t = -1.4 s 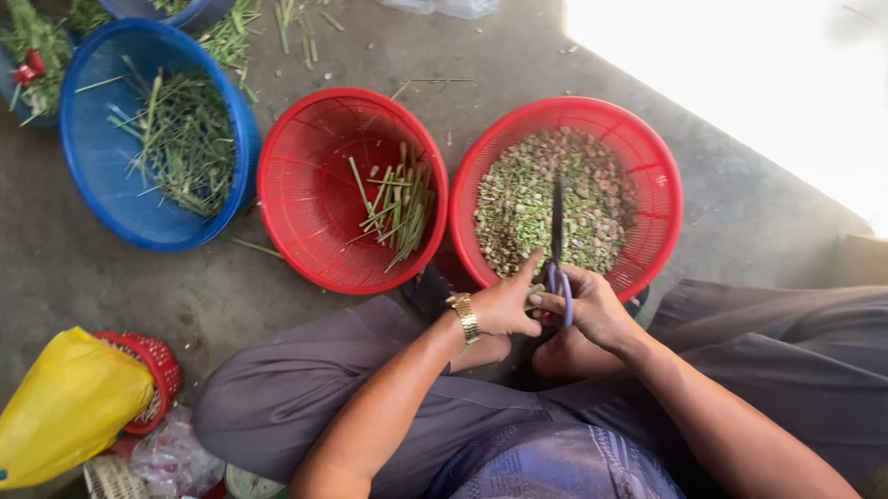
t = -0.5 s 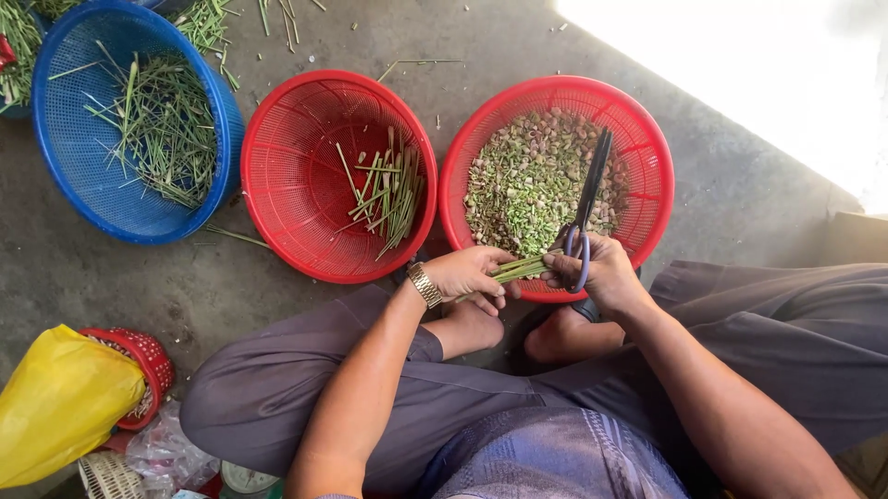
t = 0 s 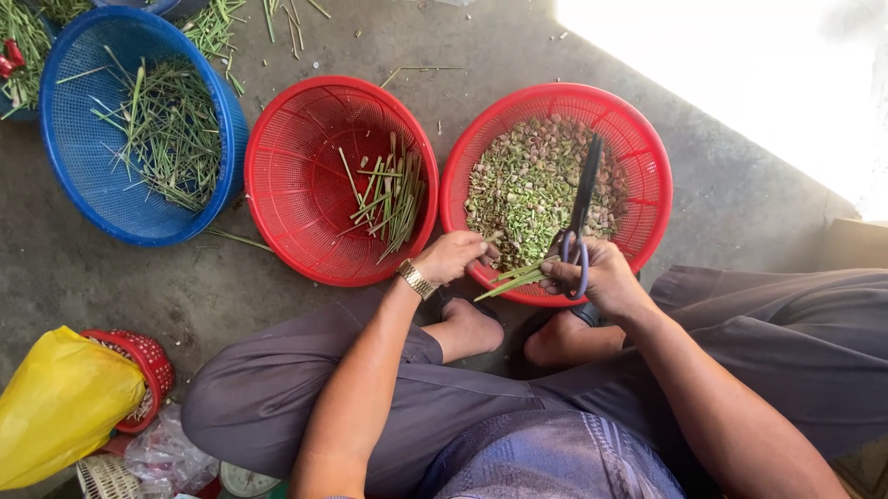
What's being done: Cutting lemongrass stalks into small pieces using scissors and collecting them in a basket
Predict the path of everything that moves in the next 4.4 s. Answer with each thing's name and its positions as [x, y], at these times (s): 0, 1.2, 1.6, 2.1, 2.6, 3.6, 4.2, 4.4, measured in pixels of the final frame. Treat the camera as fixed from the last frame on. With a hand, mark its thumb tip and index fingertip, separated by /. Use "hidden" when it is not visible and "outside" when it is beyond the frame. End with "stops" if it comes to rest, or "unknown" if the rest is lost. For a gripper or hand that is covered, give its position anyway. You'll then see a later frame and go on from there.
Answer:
purple-handled scissors: [579, 225] [536, 269] [537, 278] [530, 262] [535, 279] [530, 278] [571, 225] [576, 228]
bunch of lemongrass stalks: [518, 279] [497, 229] [507, 242] [494, 214] [505, 238] [502, 244] [544, 263] [547, 266]
left hand: [484, 247]/[494, 253] [502, 235]/[504, 244] [510, 249]/[500, 266] [500, 220]/[500, 226] [507, 249]/[501, 263] [508, 256]/[501, 268] [535, 268]/[540, 256] [539, 271]/[545, 256]
right hand: [547, 270]/[555, 264] [525, 287]/[541, 292] [534, 306]/[556, 322] [522, 279]/[540, 292] [536, 303]/[551, 322] [528, 307]/[552, 322] [537, 260]/[547, 265] [538, 272]/[548, 275]

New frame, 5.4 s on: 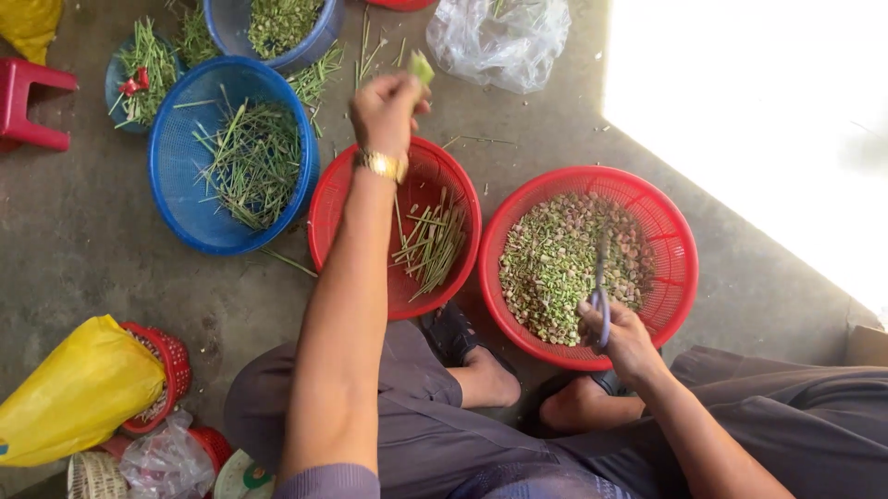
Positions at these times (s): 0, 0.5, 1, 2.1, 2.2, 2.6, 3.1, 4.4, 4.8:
purple-handled scissors: [599, 286] [562, 301] [557, 304] [557, 305] [557, 298] stops
bunch of lemongrass stalks: [419, 69] [536, 264] [526, 262] [533, 269] stops
left hand: [414, 85]/[416, 78] [535, 266]/[534, 259] [520, 262]/[520, 255] [530, 272]/[528, 266] stops
right hand: [585, 308]/[584, 317] [554, 315]/[560, 328] [544, 328]/[563, 347] [546, 314]/[556, 337] [548, 310]/[557, 334] [549, 312]/[555, 335] [546, 328]/[563, 350] [550, 324]/[562, 346] [548, 313]/[553, 335]

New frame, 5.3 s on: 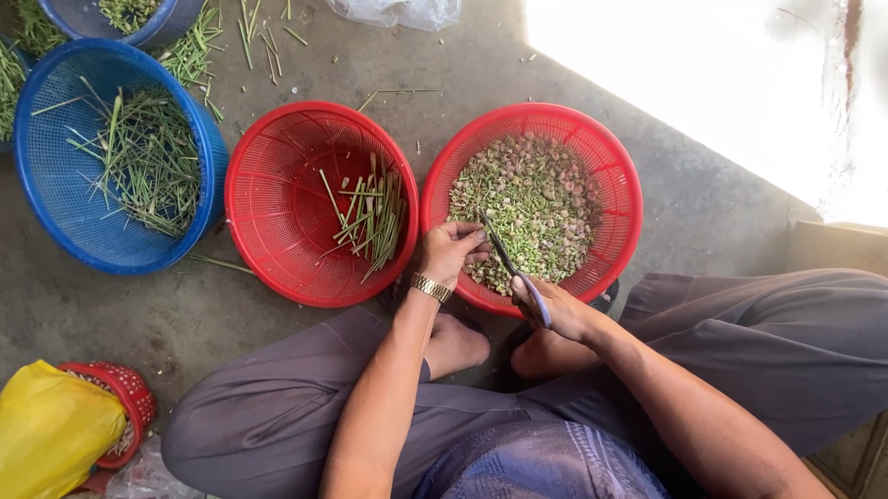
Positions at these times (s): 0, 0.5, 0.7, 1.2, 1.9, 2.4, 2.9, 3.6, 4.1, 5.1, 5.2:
purple-handled scissors: [515, 272] [515, 270] [514, 274] [515, 269] [518, 266] [516, 265] [515, 267] [513, 272] [531, 260] stops
left hand: [481, 234]/[479, 228] [483, 235]/[482, 228] [480, 231]/[478, 224] [490, 238]/[484, 235] [491, 240]/[488, 234] [494, 243]/[490, 234] [489, 239]/[486, 232] [484, 237]/[479, 231] [340, 200]/[341, 200] [388, 223]/[369, 209] [387, 223]/[375, 216]

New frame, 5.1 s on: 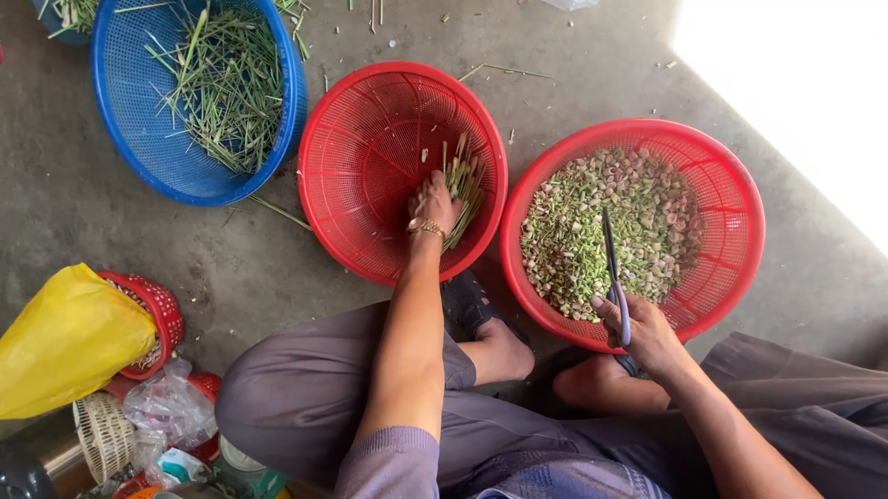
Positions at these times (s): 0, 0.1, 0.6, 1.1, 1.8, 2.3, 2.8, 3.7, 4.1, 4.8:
purple-handled scissors: [615, 281] [614, 277] [619, 285] [615, 290] [611, 291] stops
bunch of lemongrass stalks: [452, 175] [452, 175] [400, 153] [549, 229] [554, 250] [550, 249] [554, 254] [553, 270] [547, 247] [561, 250]
left hand: [457, 198]/[440, 179] [455, 198]/[444, 187] [410, 169]/[410, 169] [559, 210]/[559, 206] [555, 244]/[558, 247] [550, 243]/[547, 259] [555, 243]/[555, 257] [563, 258]/[556, 274] [548, 235]/[551, 241] [565, 234]/[563, 249]
right hand: [590, 302]/[606, 332] [588, 301]/[603, 330] [591, 307]/[608, 336] [617, 308]/[607, 330] [607, 309]/[607, 335] [601, 315]/[600, 336] [600, 312]/[603, 335] [591, 320]/[608, 348] [602, 311]/[600, 338] [605, 306]/[606, 346]

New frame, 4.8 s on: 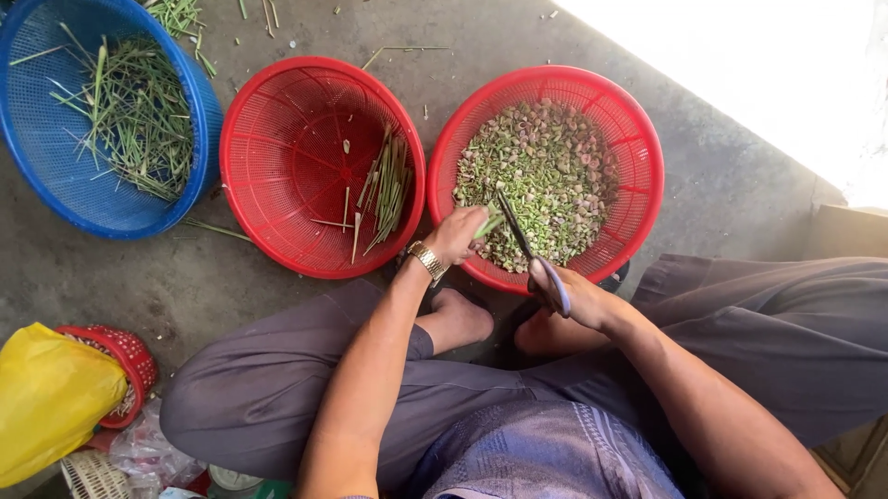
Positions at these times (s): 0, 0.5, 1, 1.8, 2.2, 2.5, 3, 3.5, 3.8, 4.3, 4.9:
purple-handled scissors: [531, 255] [527, 268] [523, 269] [544, 234] [548, 220] [563, 213] [595, 200] [594, 200] [599, 195] [606, 193] [584, 200]
bunch of lemongrass stalks: [487, 222] [491, 239] [479, 227] [483, 250] [495, 286] [499, 279] [520, 249] [517, 249] [520, 245] [522, 247] [515, 265]
left hand: [486, 206]/[490, 221] [498, 252]/[486, 256] [493, 241]/[482, 244] [518, 253]/[506, 243] [544, 287]/[531, 249] [507, 252]/[518, 260] [467, 284]/[457, 289] [495, 298]/[494, 302] [509, 301]/[510, 302] [443, 250]/[449, 252] [450, 239]/[453, 247]
right hand: [530, 264]/[542, 301] [518, 290]/[544, 307] [513, 286]/[525, 291] [521, 267]/[531, 277] [518, 264]/[529, 258] [532, 256]/[541, 255] [553, 234]/[562, 236] [551, 234]/[559, 233] [554, 229]/[562, 232] [561, 229]/[568, 231] [546, 244]/[555, 243]

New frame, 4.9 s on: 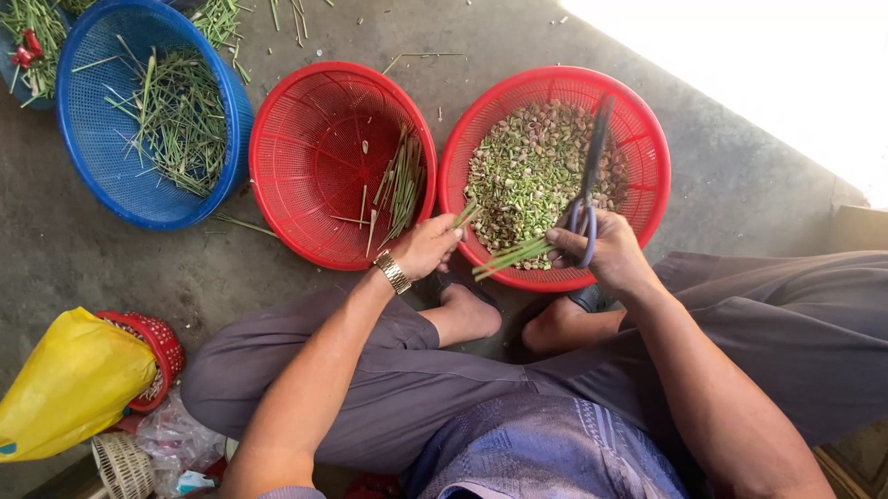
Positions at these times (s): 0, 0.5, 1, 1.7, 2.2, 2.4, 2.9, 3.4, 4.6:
purple-handled scissors: [587, 193] [560, 200] [564, 200] [532, 247] [532, 246] [536, 247] [529, 263] [529, 260] [527, 272]
bunch of lemongrass stalks: [518, 255] [523, 249] [526, 251] [486, 198] [499, 220] [499, 218] [497, 235] [501, 225] [502, 241]
left hand: [458, 231]/[461, 239] [518, 264]/[521, 259] [522, 263]/[528, 231] [484, 206]/[488, 211] [499, 229]/[500, 233] [494, 230]/[497, 237] [492, 245]/[484, 256] [501, 238]/[497, 247] [506, 252]/[497, 264]
right hand: [548, 235]/[558, 235] [531, 252]/[537, 240] [535, 245]/[543, 241] [532, 262]/[537, 281] [532, 262]/[541, 283] [531, 265]/[544, 284] [523, 283]/[550, 302] [521, 271]/[532, 284] [514, 293]/[539, 307]

